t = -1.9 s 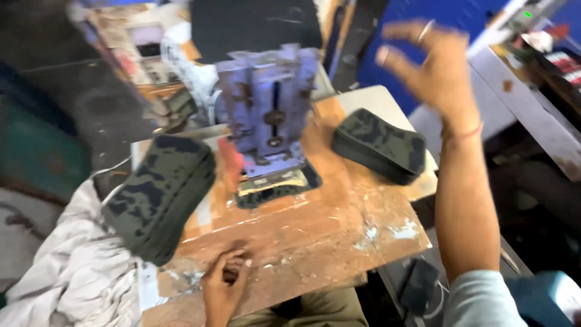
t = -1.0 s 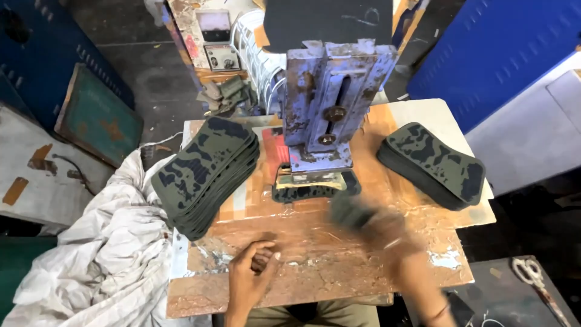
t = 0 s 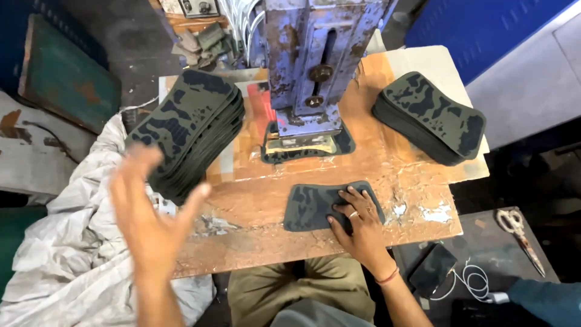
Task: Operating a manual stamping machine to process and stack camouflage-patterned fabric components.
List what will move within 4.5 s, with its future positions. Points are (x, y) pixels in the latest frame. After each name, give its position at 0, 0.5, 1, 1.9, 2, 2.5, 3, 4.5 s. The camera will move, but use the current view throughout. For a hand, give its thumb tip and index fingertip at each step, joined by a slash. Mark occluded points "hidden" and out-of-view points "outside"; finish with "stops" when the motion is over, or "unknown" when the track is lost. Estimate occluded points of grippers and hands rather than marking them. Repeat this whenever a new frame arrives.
camouflage fabric piece: (308, 149) (308, 149) (308, 149) (280, 174) (234, 203) (232, 213) (231, 217) (179, 128)
camouflage fabric piece: (332, 206) (333, 206) (321, 199) (322, 206) (321, 195) (302, 147) (304, 149) (312, 144)
camouflage fabric piece: (433, 113) (433, 113) (433, 113) (433, 113) (433, 113) (433, 113) (433, 113) (326, 197)
left hand: (208, 186)/(156, 154) (201, 151)/(160, 90) (243, 197)/(224, 169) (254, 201)/(240, 169) (206, 238)/(204, 212) (207, 231)/(209, 229) (202, 236)/(202, 231) (272, 153)/(267, 142)
right hand: (332, 219)/(337, 208) (332, 216)/(338, 207) (319, 212)/(325, 200) (292, 266)/(300, 222) (294, 259)/(299, 214) (267, 190)/(274, 156) (303, 234)/(304, 205) (313, 212)/(320, 191)

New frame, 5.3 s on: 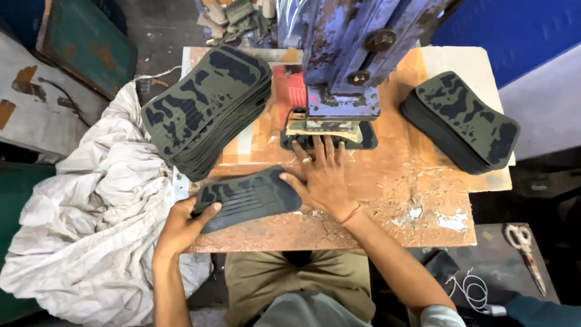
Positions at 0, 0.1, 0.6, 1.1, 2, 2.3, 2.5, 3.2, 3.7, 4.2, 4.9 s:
camouflage fabric piece: (247, 198) (246, 199) (244, 201) (199, 89) (207, 96) (207, 96) (207, 96) (207, 96) (207, 96) hidden hidden
camouflage fabric piece: (329, 138) (327, 139) (328, 139) (328, 139) (332, 132) (268, 180) (239, 207) (247, 205) (221, 148) (203, 98) (203, 98)
camouflage fabric piece: (466, 116) (466, 116) (466, 116) (457, 111) (345, 185) (345, 190) (337, 147) (332, 136) (332, 136) (332, 136) (334, 131)
camouflage fabric piece: hidden hidden hidden hidden (467, 116) (467, 116) (467, 116) (467, 116) (467, 116) (380, 188) (341, 186)
left hand: (218, 208)/(219, 205) (217, 208)/(218, 204) (215, 214)/(212, 214) (167, 110)/(140, 79) (292, 141)/(287, 127) (231, 202)/(228, 178) (206, 219)/(206, 220) (218, 211)/(218, 207) (183, 173)/(180, 174) (174, 157)/(152, 147) (292, 137)/(290, 125)
right hand: (284, 177)/(295, 142) (289, 185)/(298, 148) (317, 223)/(322, 193) (444, 134)/(476, 106) (337, 199)/(344, 185) (304, 249)/(316, 207) (299, 199)/(308, 159) (314, 218)/(317, 186) (390, 181)/(396, 153) (360, 215)/(369, 187) (327, 205)/(338, 184)

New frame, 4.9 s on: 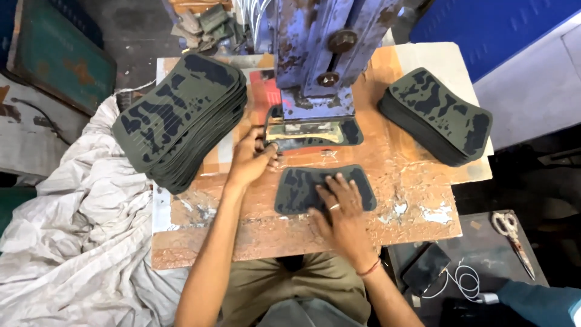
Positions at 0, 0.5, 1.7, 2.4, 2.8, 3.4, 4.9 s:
camouflage fabric piece: (314, 135) (219, 208) (216, 206) (178, 112) (178, 112) (178, 112) hidden
camouflage fabric piece: (324, 189) (319, 171) (312, 143) (312, 143) (311, 141) (221, 214) (151, 102)
camouflage fabric piece: (439, 111) (439, 111) (439, 111) (336, 190) (329, 192) (319, 154) (304, 137)
camouflage fabric piece: hidden hidden hidden (439, 114) (439, 114) (439, 114) (418, 106)
left hand: (275, 145)/(272, 133) (183, 244)/(181, 232) (181, 223)/(178, 220) (238, 180)/(217, 148) (275, 151)/(259, 126) (190, 236)/(191, 224) (134, 129)/(84, 90)
right hand: (313, 209)/(321, 187) (289, 228)/(294, 184) (349, 209)/(344, 183) (319, 214)/(329, 190) (314, 211)/(322, 193) (284, 212)/(291, 170) (410, 139)/(411, 117)

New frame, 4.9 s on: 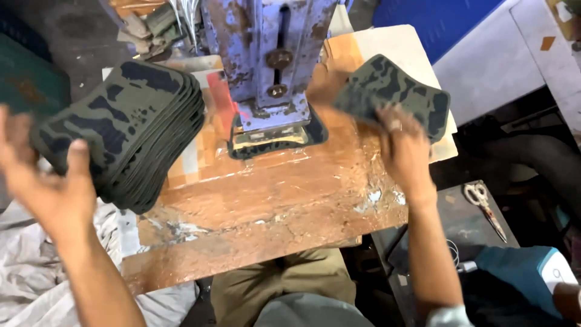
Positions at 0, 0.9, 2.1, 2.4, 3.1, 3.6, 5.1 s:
camouflage fabric piece: (107, 118) (134, 126) (134, 126) (134, 126) hidden hidden hidden
camouflage fabric piece: (277, 138) (288, 138) (210, 223) (172, 194) (132, 126) stops
camouflage fabric piece: (386, 95) (305, 189) (284, 142) (284, 142) (284, 142) (286, 138) (203, 229)
camouflage fabric piece: hidden (404, 101) (404, 101) (404, 101) (313, 184) (307, 188) (284, 144)
left hand: (91, 149)/(28, 114) (257, 163)/(253, 148) (179, 237)/(179, 232) (132, 224)/(122, 231) (226, 196)/(204, 166) (252, 154)/(248, 144) (171, 245)/(171, 242)
right hand: (381, 129)/(380, 107) (286, 221)/(289, 191) (279, 233)/(278, 200) (348, 181)/(347, 155) (299, 204)/(307, 183) (297, 207)/(302, 184) (292, 230)/(292, 200)

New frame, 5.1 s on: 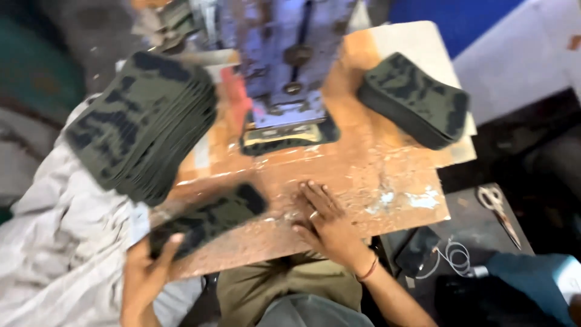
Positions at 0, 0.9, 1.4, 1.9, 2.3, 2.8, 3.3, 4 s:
camouflage fabric piece: (208, 221) (126, 106) (126, 106) (126, 106) (126, 106) hidden hidden hidden
camouflage fabric piece: (290, 137) (290, 137) (292, 142) (217, 208) (220, 203) (124, 114) (150, 98) (148, 115)
camouflage fabric piece: (418, 95) (323, 181) (317, 183) (284, 129) stops
camouflage fabric piece: hidden (412, 94) (412, 94) (412, 94) (412, 94) (412, 94) (407, 82) (337, 184)
left hand: (176, 237)/(176, 233) (239, 164)/(216, 140) (262, 167)/(257, 149) (193, 222)/(196, 219) (196, 217)/(193, 218) (96, 140)/(79, 131) (170, 142)/(116, 72) (254, 152)/(230, 125)
right hand: (299, 224)/(299, 193) (307, 198)/(314, 181) (290, 229)/(299, 191) (248, 172)/(258, 130) (268, 191)/(270, 153) (291, 228)/(291, 195) (394, 101)/(416, 65) (344, 202)/(338, 177)

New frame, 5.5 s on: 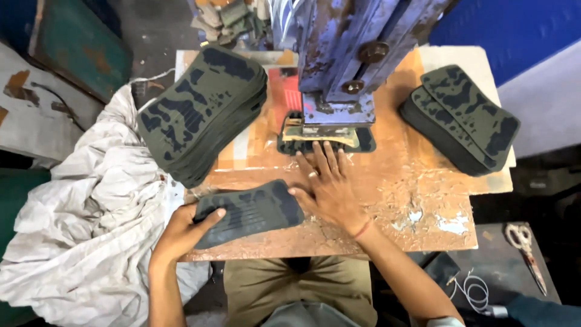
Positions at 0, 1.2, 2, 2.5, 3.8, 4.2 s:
camouflage fabric piece: (248, 213) (187, 99) (187, 99) (187, 99) hidden hidden
camouflage fabric piece: (470, 107) (396, 181) (344, 188) (326, 136) (329, 140) (329, 140)
camouflage fabric piece: (326, 142) (327, 146) (331, 134) (248, 205) (178, 90) (191, 98)
camouflage fabric piece: (454, 129) (454, 129) (454, 129) (454, 129) (450, 113) (351, 199)
left hand: (222, 213)/(223, 212) (145, 151)/(116, 134) (291, 147)/(287, 135) (214, 213)/(214, 215) (152, 114)/(121, 75) (257, 184)/(243, 152)
right hand: (292, 192)/(301, 154) (403, 205)/(400, 196) (311, 223)/(323, 192) (288, 181)/(295, 143) (439, 144)/(448, 113) (329, 219)/(345, 192)

